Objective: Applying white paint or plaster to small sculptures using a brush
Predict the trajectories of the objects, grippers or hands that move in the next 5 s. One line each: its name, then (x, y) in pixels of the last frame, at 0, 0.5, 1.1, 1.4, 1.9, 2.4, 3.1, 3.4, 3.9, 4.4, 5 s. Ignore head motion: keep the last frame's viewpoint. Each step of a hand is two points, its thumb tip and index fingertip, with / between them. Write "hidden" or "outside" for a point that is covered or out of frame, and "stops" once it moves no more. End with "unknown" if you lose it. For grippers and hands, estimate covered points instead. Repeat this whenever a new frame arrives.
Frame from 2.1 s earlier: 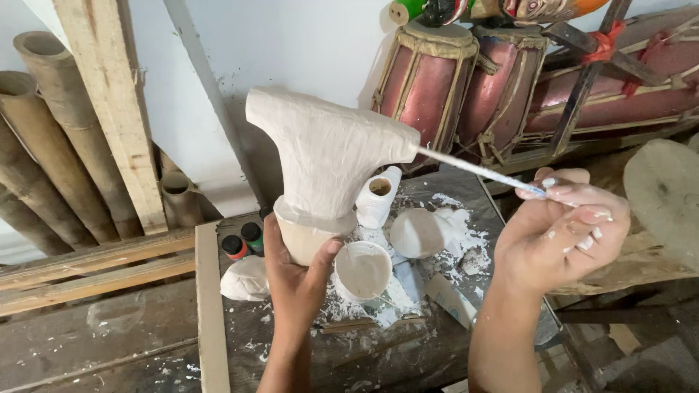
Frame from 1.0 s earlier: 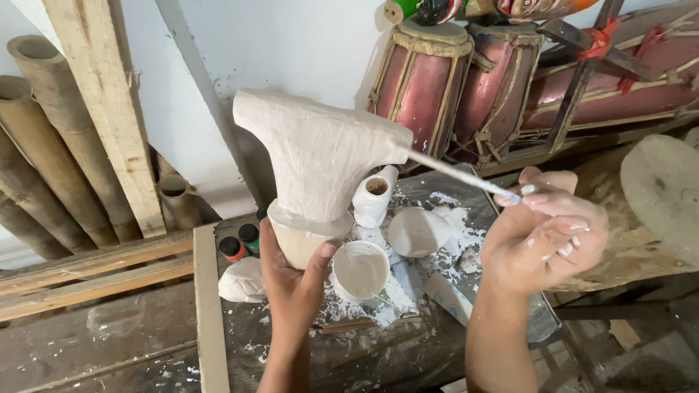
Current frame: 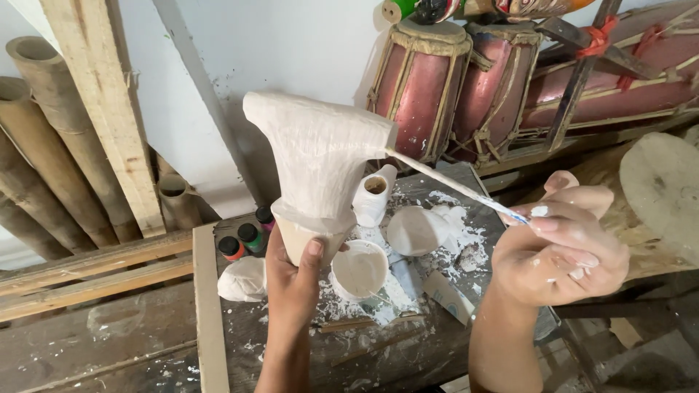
large white torso sculpture: (316, 172) (314, 174) (315, 178) (317, 179) (318, 182) (325, 184) (335, 188) (321, 190) (320, 213) (332, 217) (345, 217)
thin paintbrush: (462, 189) (438, 194) (395, 211) (389, 220) (390, 216) (406, 201) (449, 192) (426, 241) (456, 244) (489, 248) (471, 251)
left hand: (316, 241)/(312, 208) (314, 241)/(310, 211) (305, 241)/(326, 227) (306, 242)/(327, 222) (302, 243)/(328, 230) (298, 241)/(334, 234) (307, 250)/(351, 227) (335, 260)/(350, 231) (352, 260)/(320, 203) (350, 249)/(313, 193) (348, 253)/(309, 199)
right hand: (585, 243)/(553, 229) (548, 258)/(510, 231) (491, 245)/(457, 226) (489, 243)/(455, 224) (493, 231)/(457, 218) (509, 224)/(475, 210) (560, 218)/(533, 209) (470, 225)/(451, 232) (383, 285)/(365, 276) (542, 253)/(534, 245) (577, 269)/(543, 261)

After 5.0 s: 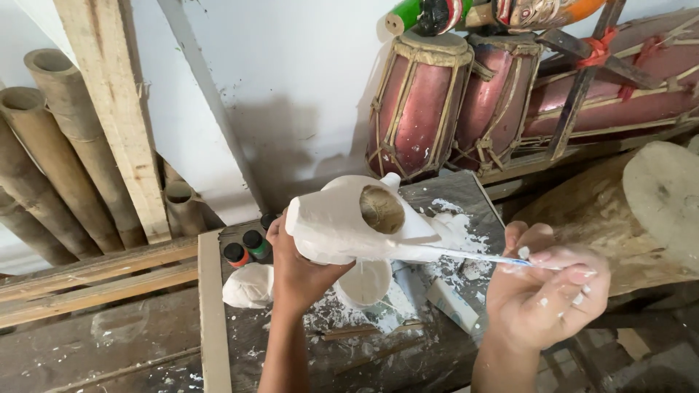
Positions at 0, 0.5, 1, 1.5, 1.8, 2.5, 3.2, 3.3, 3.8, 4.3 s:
large white torso sculpture: (349, 223) (347, 223) (342, 221) (343, 225) (345, 222) (344, 219) (334, 216) stops
thin paintbrush: (475, 257) (466, 262) (469, 261) (464, 262) (457, 262) (432, 262) (470, 263) (465, 263) (387, 282) (410, 278)
left hand: (353, 258)/(315, 205) (352, 259)/(312, 205) (352, 259)/(311, 209) (354, 258)/(319, 215) (356, 258)/(317, 212) (360, 256)/(313, 210) (355, 249)/(306, 212) (355, 250)/(302, 215) (369, 252)/(305, 217) (372, 248)/(310, 214)
right hand: (580, 274)/(546, 267) (560, 285)/(544, 276) (560, 288)/(550, 277) (560, 293)/(541, 279) (553, 291)/(535, 281) (534, 300)/(515, 286) (560, 311)/(546, 296) (561, 310)/(538, 300) (464, 313)/(463, 321) (473, 328)/(481, 314)

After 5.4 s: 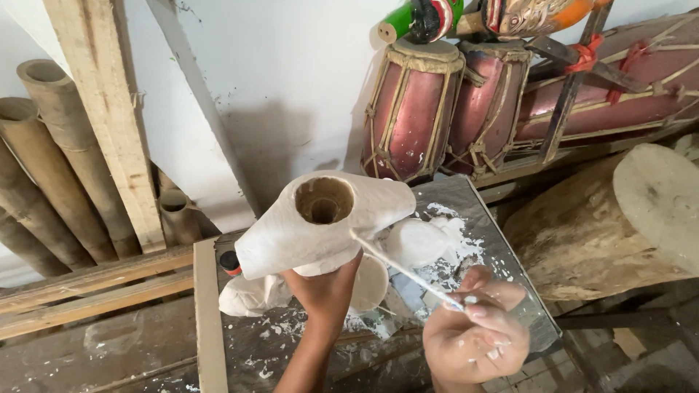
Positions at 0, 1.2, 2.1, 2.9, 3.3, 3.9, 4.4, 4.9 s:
large white torso sculpture: (322, 224) (313, 245) (313, 246) (304, 213) (285, 197) (312, 203) stops
thin paintbrush: (408, 273) (427, 266) (434, 257) (445, 233) (381, 283) (362, 279) stops
left hand: (364, 246)/(296, 218) (325, 245)/(281, 229) (305, 244)/(259, 228) (335, 230)/(268, 211) (333, 237)/(279, 212) (314, 279)/(317, 232) (312, 287)/(324, 231) (318, 280)/(325, 220)
right hand: (488, 325)/(474, 304) (509, 320)/(496, 299) (514, 305)/(504, 285) (514, 267)/(495, 254) (389, 281)/(384, 277) (429, 287)/(416, 274) (450, 336)/(441, 313) (466, 344)/(461, 321)

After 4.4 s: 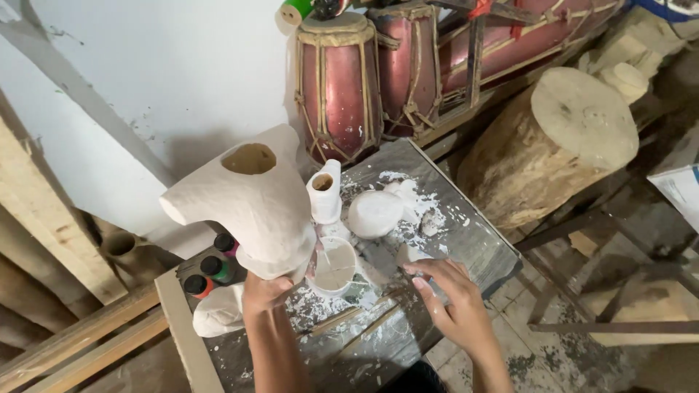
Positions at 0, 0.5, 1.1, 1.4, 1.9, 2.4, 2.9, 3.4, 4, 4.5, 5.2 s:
large white torso sculpture: (253, 205) (253, 200) (256, 202) (276, 211) (303, 221) (273, 230) (254, 237) (269, 238) (269, 265) (210, 371) outside
wooden mounting stick: (344, 316) (344, 316) (344, 316) (344, 316) (365, 301) (391, 295) (387, 280) (386, 279) (388, 288) (341, 373) outside
left hand: (278, 280)/(276, 224) (281, 272)/(274, 213) (301, 265)/(296, 211) (315, 273)/(316, 222) (352, 276)/(322, 224) (329, 278)/(296, 222) (305, 273)/(283, 231) (342, 271)/(297, 226) (357, 308)/(314, 251) outside/(240, 335) outside
right hand: (418, 284)/(406, 267) (438, 287)/(428, 268) (388, 313)/(373, 298) (381, 302)/(378, 300) (394, 287)/(374, 282) (422, 285)/(413, 287) (423, 287)/(409, 291) (414, 288)/(397, 290) (402, 295)/(384, 294) (355, 356)/(327, 361) outside

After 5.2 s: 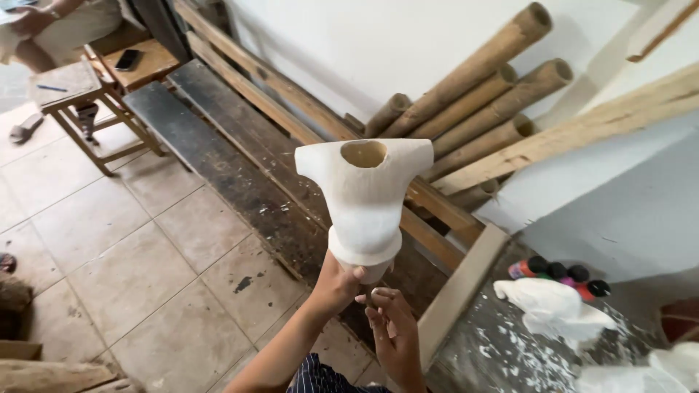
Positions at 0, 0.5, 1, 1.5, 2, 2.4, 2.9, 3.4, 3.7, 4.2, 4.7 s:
large white torso sculpture: (365, 202) (266, 157) (201, 44) outside outside outside outside outside outside outside outside
wooden mounting stick: (370, 299) (277, 241) hidden hidden hidden hidden hidden hidden hidden hidden hidden
left hand: (366, 268)/(370, 223) (255, 207)/(264, 178) (194, 76)/(206, 69) (188, 14)/outside outside outside outside outside outside outside outside
right hand: (370, 308)/(360, 297) (269, 242)/(267, 235) (211, 115)/(207, 113) (210, 44)/(209, 36) outside outside outside outside outside outside outside

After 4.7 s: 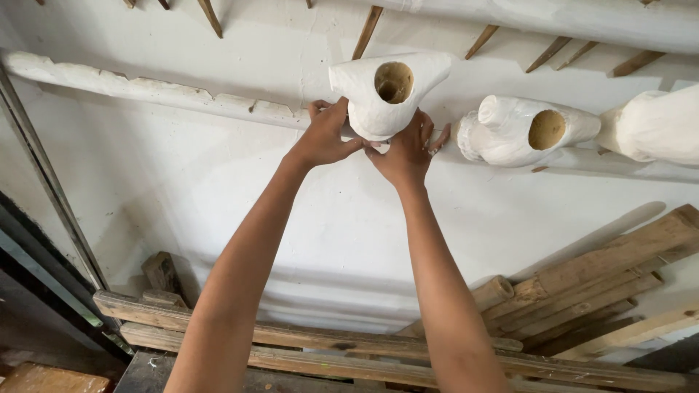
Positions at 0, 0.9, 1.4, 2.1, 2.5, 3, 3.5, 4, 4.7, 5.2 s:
large white torso sculpture: (388, 94) (390, 107) (393, 107) (384, 112) (380, 112) (379, 111) (382, 107) (378, 105) hidden hidden
left hand: (366, 144)/(360, 112) (362, 145)/(360, 108) (364, 145)/(363, 110) (368, 155)/(357, 107) (372, 142)/(353, 117) (370, 139)/(355, 113) (370, 153)/(343, 119) (399, 223)/(392, 201) outside outside
right hand: (365, 149)/(400, 111) (362, 145)/(376, 132) (358, 142)/(368, 130) (361, 139)/(371, 127) (360, 136)/(369, 123) (359, 142)/(368, 129) (370, 155)/(376, 146) (413, 210)/(401, 202) outside outside

